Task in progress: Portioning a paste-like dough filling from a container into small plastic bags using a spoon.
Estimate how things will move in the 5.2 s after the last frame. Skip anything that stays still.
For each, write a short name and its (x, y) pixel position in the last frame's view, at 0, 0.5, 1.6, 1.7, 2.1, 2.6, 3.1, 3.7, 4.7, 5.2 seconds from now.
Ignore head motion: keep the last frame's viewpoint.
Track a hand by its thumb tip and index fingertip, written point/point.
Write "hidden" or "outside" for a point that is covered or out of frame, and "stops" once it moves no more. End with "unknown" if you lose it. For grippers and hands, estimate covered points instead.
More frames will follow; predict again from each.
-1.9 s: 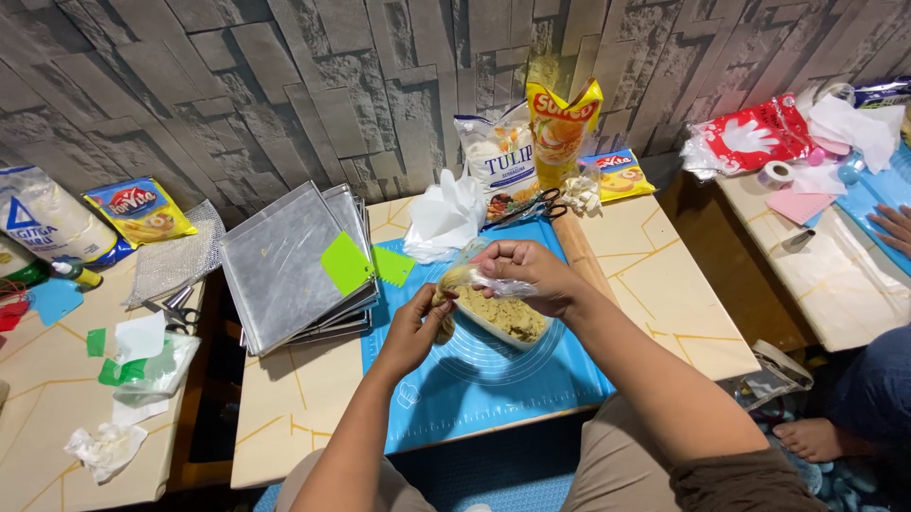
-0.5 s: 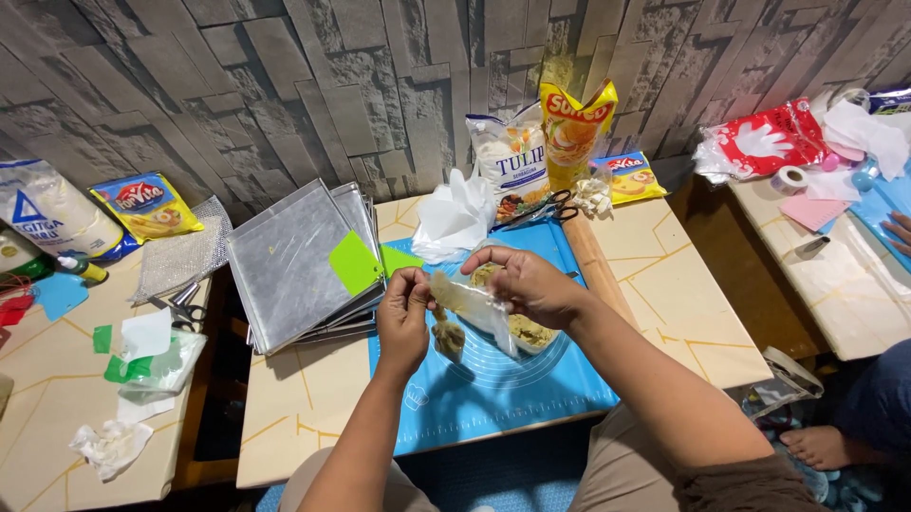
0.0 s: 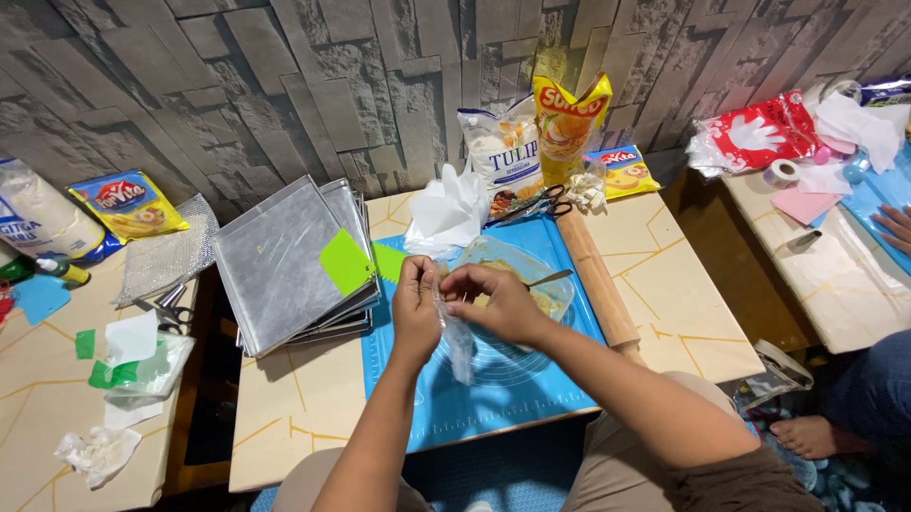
clear plastic piping bag: (453, 324) (432, 279) (436, 275) (437, 276) (434, 286) (417, 292) (429, 288) (428, 285) (446, 295) (433, 286)
left hand: (427, 268)/(437, 277) (378, 268)/(387, 267) (394, 267)/(414, 282) (409, 269)/(420, 277) (442, 289)/(418, 283) (396, 284)/(400, 272) (401, 288)/(403, 281) (385, 287)/(402, 279) (440, 298)/(431, 292) (401, 293)/(401, 284)
right hand: (448, 312)/(444, 287) (464, 276)/(455, 271) (450, 292)/(450, 293) (443, 302)/(444, 304) (437, 314)/(438, 312) (450, 281)/(445, 279) (444, 289)/(446, 289) (471, 270)/(468, 267) (446, 303)/(442, 297) (474, 267)/(474, 265)

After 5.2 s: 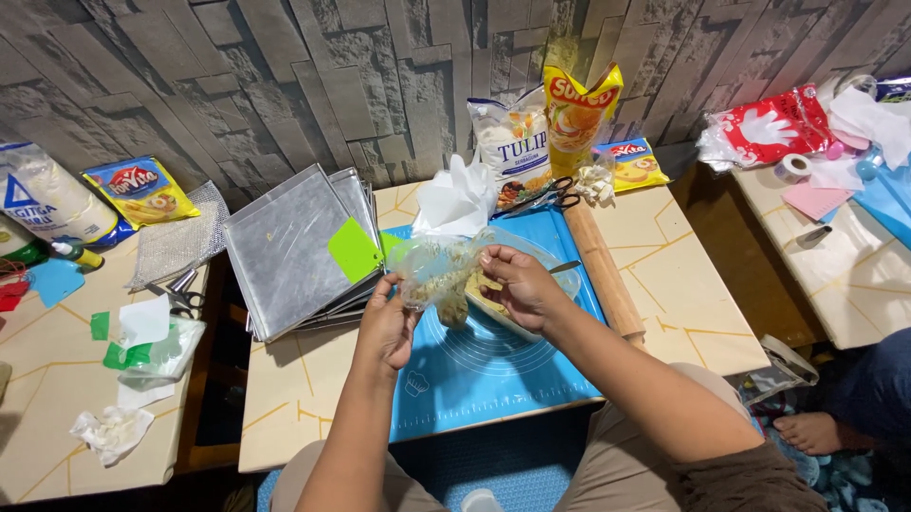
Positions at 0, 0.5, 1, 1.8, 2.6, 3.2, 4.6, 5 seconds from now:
clear plastic piping bag: (438, 276) (421, 271) (434, 278) (451, 291) (425, 285) (441, 276) (455, 297) (432, 282)
left hand: (407, 283)/(406, 274) (389, 285)/(386, 277) (400, 283)/(400, 275) (424, 287)/(438, 284) (384, 278)/(393, 265) (402, 283)/(412, 272) (417, 277)/(430, 272) (399, 263)/(408, 260)
right hand: (481, 258)/(480, 255) (481, 259)/(482, 258) (486, 263)/(485, 260) (490, 262)/(491, 259) (477, 282)/(467, 281) (492, 264)/(492, 270) (496, 267)/(490, 239) (525, 253)/(512, 231)

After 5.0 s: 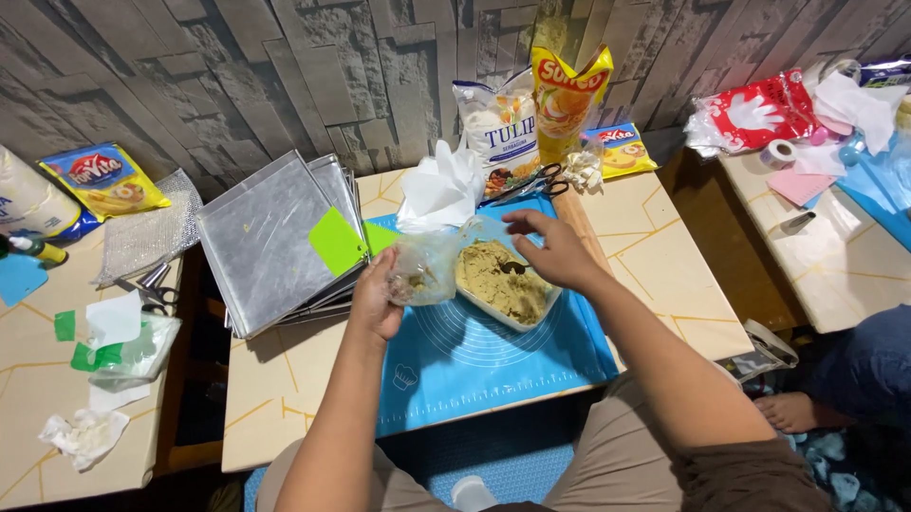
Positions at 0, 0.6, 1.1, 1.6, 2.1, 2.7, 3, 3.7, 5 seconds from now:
clear plastic piping bag: (423, 270) (447, 307) (457, 316) (459, 321) (459, 321) (459, 326) (458, 327) (458, 327) (420, 279)
metal spoon: (518, 266) (523, 264) (526, 242) (517, 252) (507, 283) (511, 251) (512, 252) (500, 269) (525, 252)
left hand: (389, 251)/(398, 248) (428, 277)/(438, 271) (443, 288)/(438, 267) (448, 294)/(437, 263) (448, 295)/(437, 263) (449, 301)/(443, 267) (451, 301)/(446, 269) (451, 301)/(444, 268) (398, 266)/(392, 246)
right hand: (518, 240)/(505, 217) (545, 255)/(547, 262) (551, 243)/(550, 246) (540, 252)/(541, 254) (534, 272)/(526, 276) (527, 260)/(530, 263) (531, 255)/(524, 254) (509, 269)/(505, 277) (543, 247)/(540, 250)

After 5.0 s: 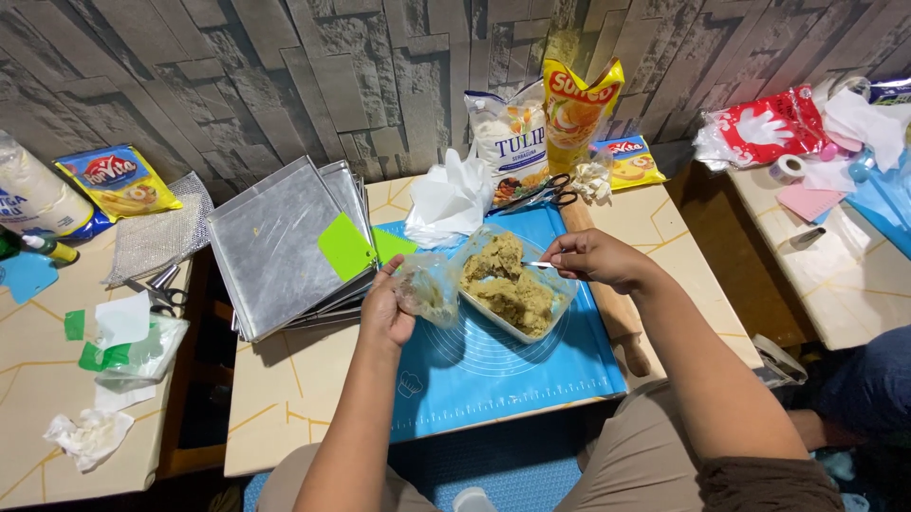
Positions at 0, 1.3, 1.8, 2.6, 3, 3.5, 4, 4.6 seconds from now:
clear plastic piping bag: (427, 289) (452, 285) (436, 260) (431, 257) (424, 257) (422, 261) (444, 282) (438, 286)
metal spoon: (534, 265) (479, 286) (468, 266) (460, 261) (461, 243) (508, 252) (481, 226) (470, 237)
left hand: (405, 275)/(400, 256) (434, 277)/(434, 250) (416, 267)/(408, 235) (408, 257)/(397, 225) (395, 250)/(390, 221) (408, 271)/(392, 223) (425, 290)/(419, 231) (418, 280)/(416, 234)
right hand: (552, 260)/(549, 263) (496, 282)/(488, 286) (480, 274)/(477, 266) (475, 269)/(475, 268) (490, 258)/(485, 257) (526, 269)/(516, 267) (486, 263)/(495, 266) (477, 280)/(477, 272)

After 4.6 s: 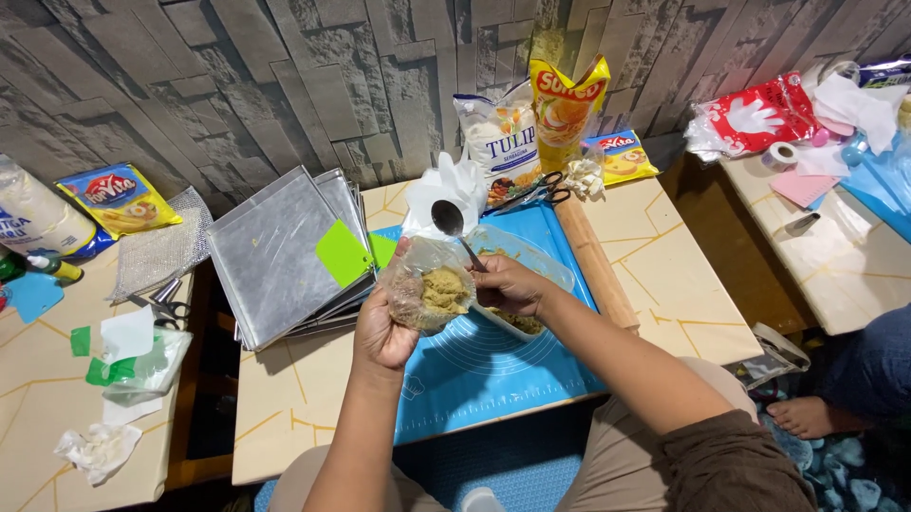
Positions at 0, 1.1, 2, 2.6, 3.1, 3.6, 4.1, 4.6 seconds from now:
clear plastic piping bag: (430, 287) (437, 282) (444, 327) (455, 345) stops
metal spoon: (460, 238) (493, 200) (500, 219) (495, 251) (485, 247) (484, 263) (487, 273) (491, 272)
left hand: (409, 283)/(406, 237) (408, 282)/(403, 245) (421, 308)/(430, 282) (442, 319)/(438, 281) stops
right hand: (468, 280)/(468, 273) (482, 249)/(486, 251) (524, 239)/(518, 243) (509, 267)/(510, 265) (504, 257)/(505, 258) (502, 267)/(491, 267) (493, 281)/(488, 282) (497, 279)/(490, 282)

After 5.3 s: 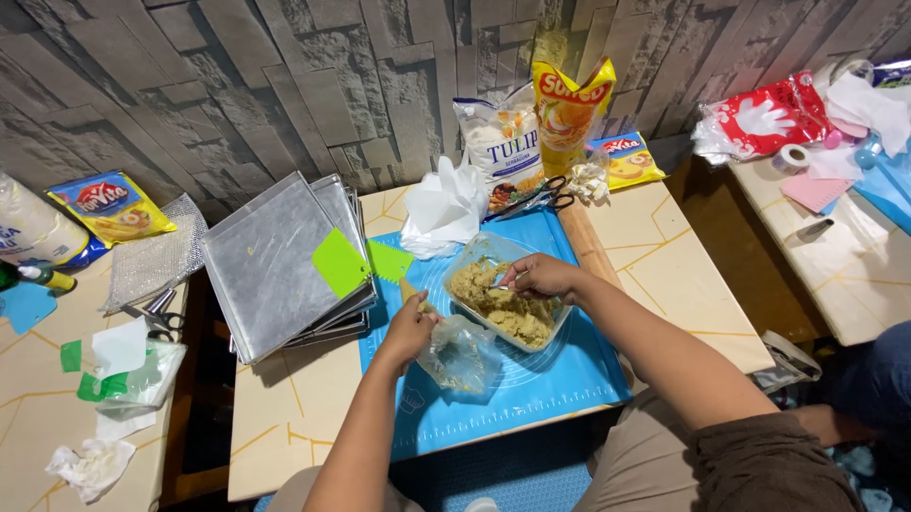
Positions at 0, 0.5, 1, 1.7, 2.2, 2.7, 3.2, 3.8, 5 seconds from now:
clear plastic piping bag: (457, 353) (443, 335) (433, 324) (442, 309) (438, 308) (443, 317) (441, 312) (445, 310) (444, 303)
metal spoon: (500, 280) (524, 260) (499, 329) (459, 312) (449, 318) (443, 307) (444, 307) (456, 304) (457, 311)
left hand: (434, 317)/(427, 293) (427, 306)/(430, 309) (410, 298)/(420, 293) (416, 285)/(421, 286) (417, 285)/(416, 285) (419, 281)/(422, 285) (412, 281)/(414, 284) (405, 284)/(411, 286) (424, 314)/(408, 289)
right hand: (512, 286)/(504, 288) (542, 261)/(534, 259) (523, 328)/(511, 328) (474, 325)/(473, 325) (454, 321)/(456, 317) (451, 307)/(447, 303) (454, 303)/(450, 303) (467, 294)/(464, 292) (474, 290)/(468, 297)

